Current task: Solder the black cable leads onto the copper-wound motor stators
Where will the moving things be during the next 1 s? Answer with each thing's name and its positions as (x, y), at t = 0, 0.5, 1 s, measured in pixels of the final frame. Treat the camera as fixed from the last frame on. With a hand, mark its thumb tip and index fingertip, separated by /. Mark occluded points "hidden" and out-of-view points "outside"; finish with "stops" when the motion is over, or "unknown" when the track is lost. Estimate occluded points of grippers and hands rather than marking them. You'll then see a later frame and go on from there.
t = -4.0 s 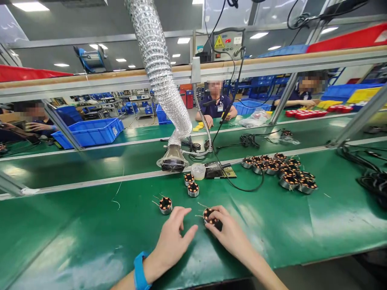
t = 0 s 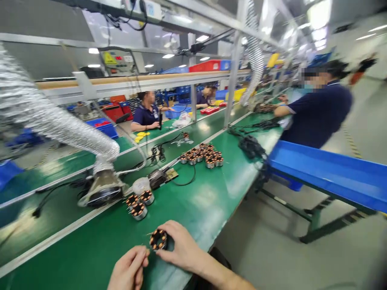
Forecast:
left hand: (150, 246)/(147, 260) (144, 234)/(146, 245) (144, 226)/(145, 242)
right hand: (156, 256)/(155, 233) (159, 243)/(156, 228) (159, 244)/(155, 228)

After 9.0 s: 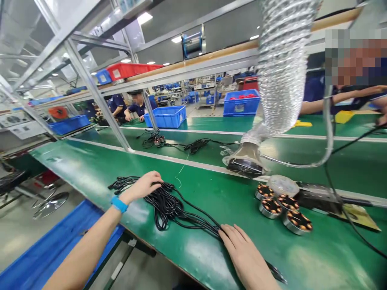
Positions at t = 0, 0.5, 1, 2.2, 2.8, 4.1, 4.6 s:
left hand: (160, 181)/(162, 180) (165, 189)/(165, 186) (166, 199)/(170, 193) unknown
right hand: (234, 246)/(214, 232) (223, 250)/(218, 241) (225, 234)/(220, 223) (211, 218)/(209, 206) (196, 219)/(197, 213) (239, 226)/(237, 228) (236, 226)/(233, 227)

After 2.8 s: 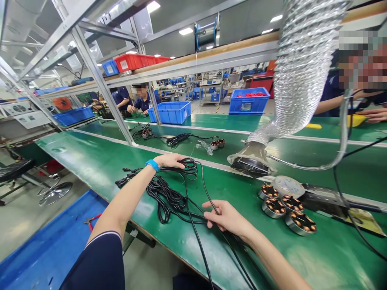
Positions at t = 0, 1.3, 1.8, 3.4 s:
bundle of black cables: (167, 197) (168, 198) (169, 195) (160, 188)
left hand: (185, 170)/(189, 168) (177, 185)/(179, 180) (180, 169)/(182, 170) (159, 174)/(161, 180)
right hand: (201, 214)/(201, 209) (241, 223)/(239, 225) (239, 223)/(235, 224) (198, 205)/(194, 208)

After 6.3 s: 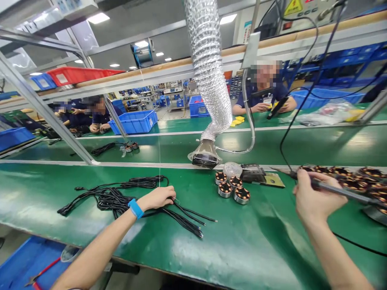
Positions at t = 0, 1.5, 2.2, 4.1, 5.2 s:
copper-wound motor stator: (225, 189) (213, 202) stops
soldering iron: (327, 187) (222, 200) (220, 200) hidden (243, 211)
thin silver solder wire: (160, 165) (175, 160) (174, 162) stops
left hand: (173, 201)/(173, 202) (206, 196)/(207, 199) (207, 200)/(206, 204) (202, 195)/(201, 198) (202, 195)/(201, 198)
right hand: (300, 167)/(304, 168) (209, 191)/(212, 182) (210, 195)/(211, 187) unknown

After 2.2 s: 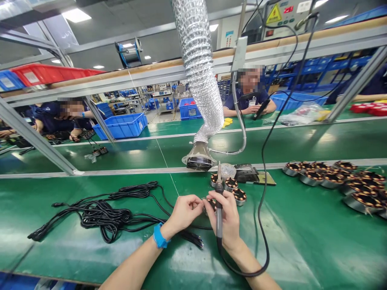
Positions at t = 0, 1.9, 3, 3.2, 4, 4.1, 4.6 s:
soldering iron: (219, 205) hidden (242, 215) (242, 214) (211, 203) (211, 203) (247, 218)
left hand: (204, 205)/(204, 209) (199, 200)/(198, 203) (198, 200)/(197, 204) (199, 201)/(198, 204) (204, 203)/(201, 207) stops

